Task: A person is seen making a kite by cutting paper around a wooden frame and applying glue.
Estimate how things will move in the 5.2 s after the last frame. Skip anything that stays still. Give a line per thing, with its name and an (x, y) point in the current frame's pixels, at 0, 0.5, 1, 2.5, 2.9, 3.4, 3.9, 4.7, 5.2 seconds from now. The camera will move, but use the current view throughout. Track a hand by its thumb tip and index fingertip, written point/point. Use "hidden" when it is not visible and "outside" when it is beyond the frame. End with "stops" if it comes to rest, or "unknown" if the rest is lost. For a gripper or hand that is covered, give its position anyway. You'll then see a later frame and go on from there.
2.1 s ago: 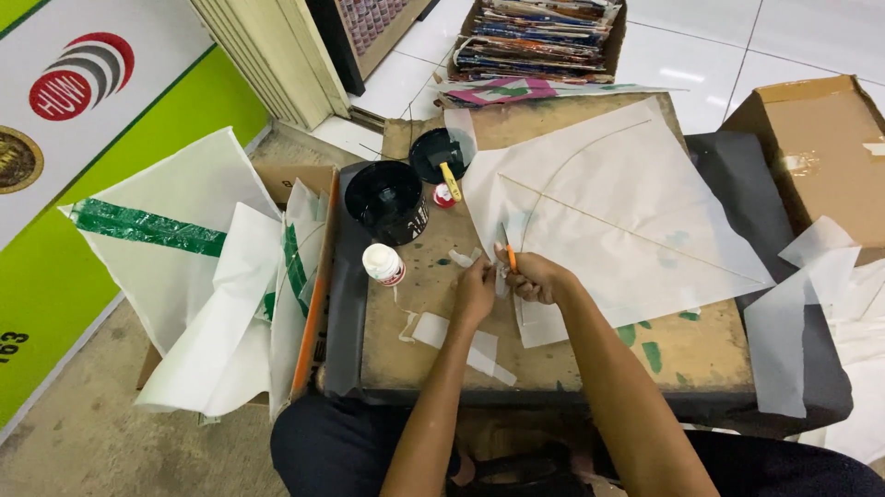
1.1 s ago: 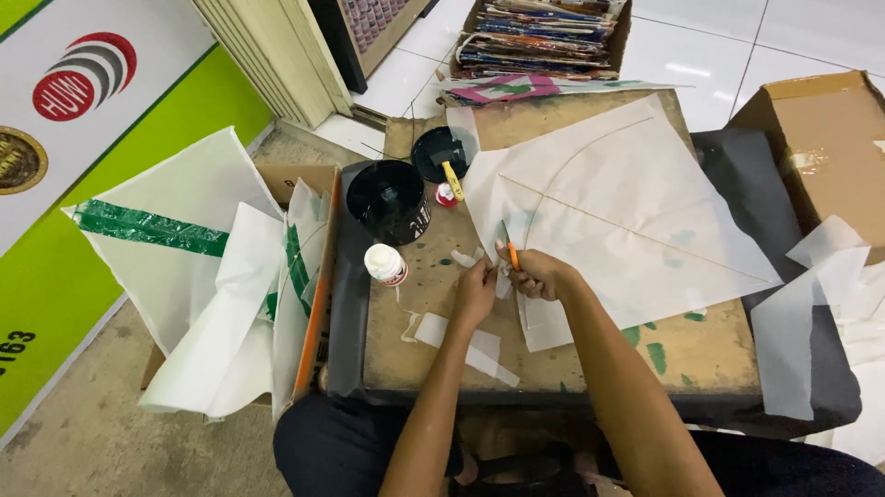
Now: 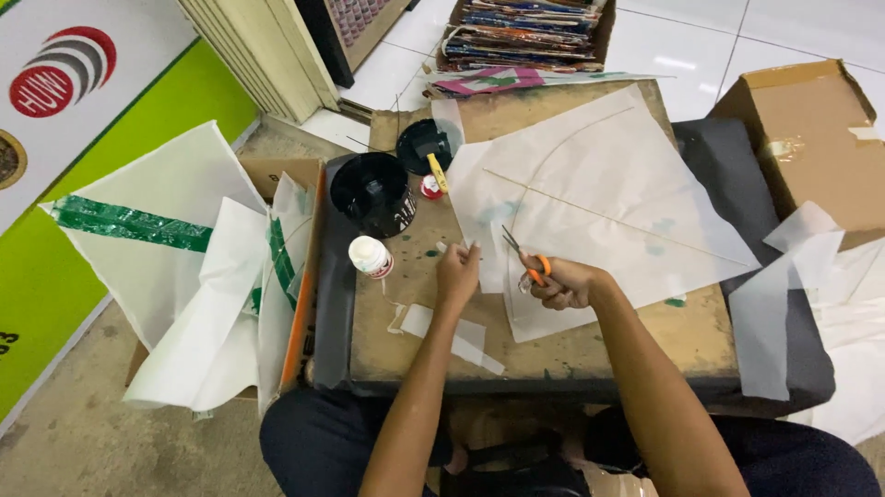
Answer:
orange-handled scissors: (530, 262) (544, 262) (548, 257) (555, 275) (533, 282) (516, 280) (508, 271) stops
white paper kite with wooden frame: (595, 214) (594, 214) (596, 213) (604, 230) (599, 227) (596, 227) stops
long white paper offcut strip: (487, 265) (486, 269) (488, 272) (478, 282) (489, 284) stops
left hand: (477, 246)/(471, 256) (479, 234)/(452, 220) (482, 259)/(462, 230) (482, 252)/(456, 245) (483, 262)/(472, 249) (479, 263)/(475, 253) (478, 266)/(471, 253) (479, 271)/(474, 257) (479, 272)/(478, 264)
right hand: (516, 249)/(530, 281) (534, 246)/(538, 276) (532, 252)/(524, 249) (536, 270)/(532, 271) (521, 268)/(525, 300) (503, 263)/(517, 292) (487, 266)/(512, 287) (484, 264)/(508, 284) (484, 274)/(506, 283)

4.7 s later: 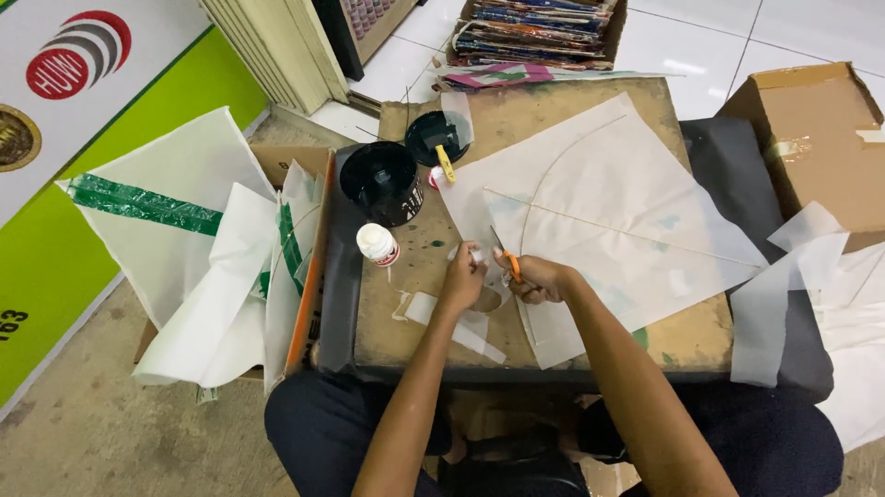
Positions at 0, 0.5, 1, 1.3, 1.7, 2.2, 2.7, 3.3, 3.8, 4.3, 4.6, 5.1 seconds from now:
orange-handled scissors: (510, 260) (508, 261) (505, 261) (503, 259) (503, 258) (500, 257) (499, 254) (494, 250) stops
right hand: (490, 255)/(512, 276) (489, 265)/(511, 275) (489, 272)/(510, 277) (489, 273)/(508, 278) (492, 277)/(510, 278) (492, 274)/(507, 275) (493, 269)/(503, 272) (485, 264)/(497, 269) (480, 259)/(495, 265) (475, 252)/(493, 264) (479, 258)/(490, 265) (479, 259)/(492, 263)

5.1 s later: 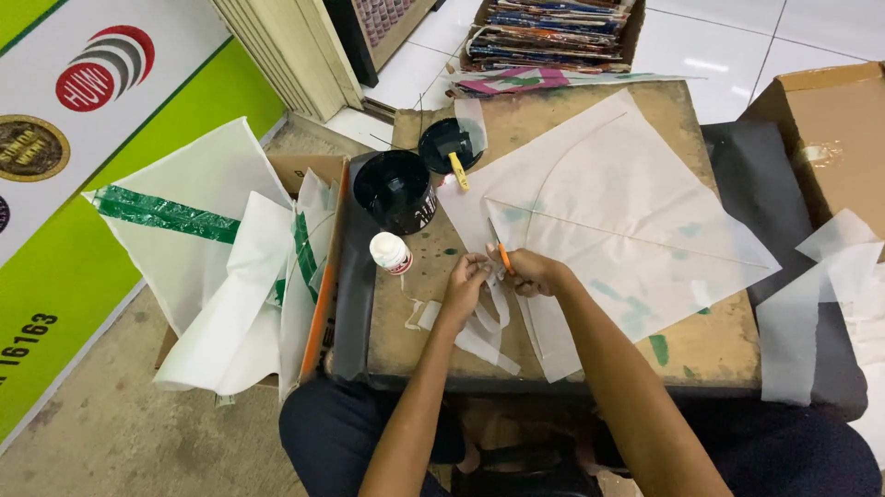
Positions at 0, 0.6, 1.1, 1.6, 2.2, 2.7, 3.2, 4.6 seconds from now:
orange-handled scissors: (503, 253) (500, 251) (499, 248) (500, 243) (495, 239) (494, 236) (491, 231) (485, 221)
long white paper offcut strip: (494, 277) (491, 280) (490, 278) (489, 276) (488, 270) (487, 266) (486, 263) (482, 258)
left hand: (488, 269)/(486, 261) (487, 270)/(488, 263) (490, 271)/(489, 264) (491, 273)/(488, 264) (490, 275)/(489, 265) (493, 278)/(492, 269) (495, 279)/(493, 272) (497, 283)/(495, 277)
right hand: (493, 267)/(506, 272) (485, 262)/(503, 269) (486, 258)/(503, 267) (479, 245)/(503, 259) (477, 245)/(501, 256) (470, 234)/(497, 252) (472, 233)/(498, 248) (471, 233)/(494, 241)

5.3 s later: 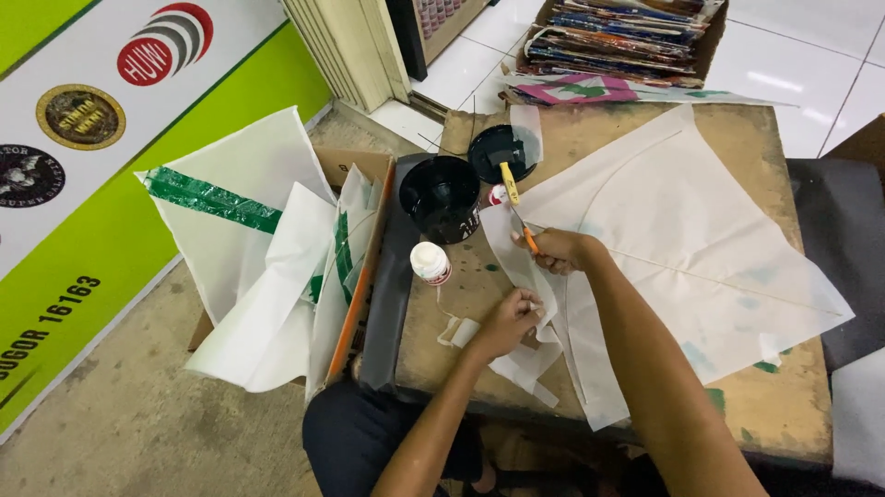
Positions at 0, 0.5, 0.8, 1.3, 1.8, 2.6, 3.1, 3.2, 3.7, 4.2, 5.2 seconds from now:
orange-handled scissors: (528, 235) (528, 233) (538, 244) (567, 251) (557, 237) (553, 228) (553, 218) (556, 217) (551, 209) (621, 271) (640, 333)
white paper kite with wooden frame: (661, 260) (661, 260) (671, 266) (693, 278) (693, 278) (693, 278) (693, 278) (693, 278) (693, 278) (693, 285) (693, 291)
long white paper offcut strip: (526, 279) (524, 281) (533, 290) (548, 296) (541, 283) (539, 285) (539, 283) (540, 285) (537, 288) (535, 294) (509, 287)
left hand: (540, 313)/(541, 302) (538, 317)/(538, 307) (548, 330)/(546, 320) (523, 299)/(505, 301) (532, 263)/(496, 223) (537, 270)/(512, 236) (537, 271)/(517, 245) (535, 270)/(515, 245) (532, 272)/(517, 245) (535, 292)/(535, 263) (528, 310)/(520, 284)
right hand: (514, 248)/(533, 259) (521, 250)/(534, 257) (516, 250)/(542, 264) (543, 254)/(574, 271) (532, 238)/(563, 260) (529, 230)/(557, 247) (535, 229)/(557, 236) (535, 214)/(556, 232) (534, 207)/(546, 226) (592, 265)/(623, 235) (608, 331)/(641, 288)

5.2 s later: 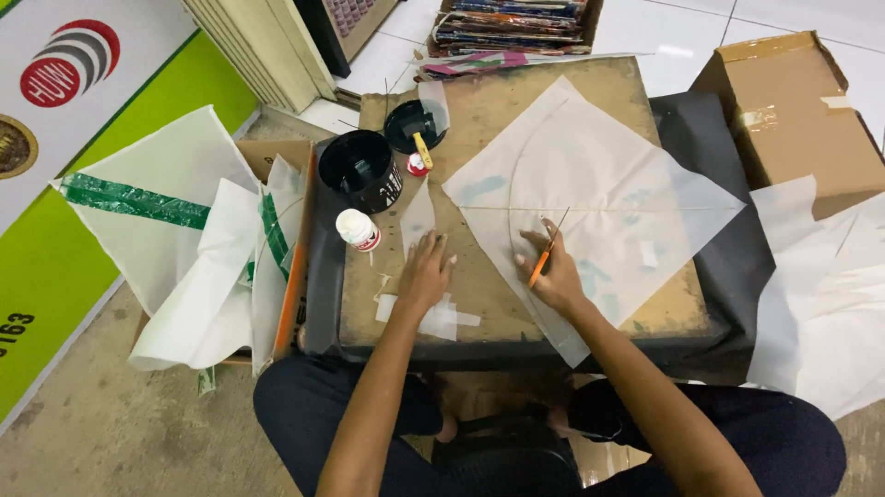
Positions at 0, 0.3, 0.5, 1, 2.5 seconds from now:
orange-handled scissors: (543, 257) (549, 261) (569, 246) (595, 228) (557, 265)
white paper kite with wooden frame: (578, 211) (565, 206) (559, 203) (589, 197) (603, 197)
left hand: (452, 258)/(444, 237) (443, 251)/(440, 231) (449, 248)/(452, 231) (511, 253)/(516, 234) (496, 255)/(483, 235)
right hand: (516, 259)/(541, 219) (521, 265)/(539, 216) (543, 248)/(562, 203) (564, 227)/(581, 194) (532, 268)/(527, 268)

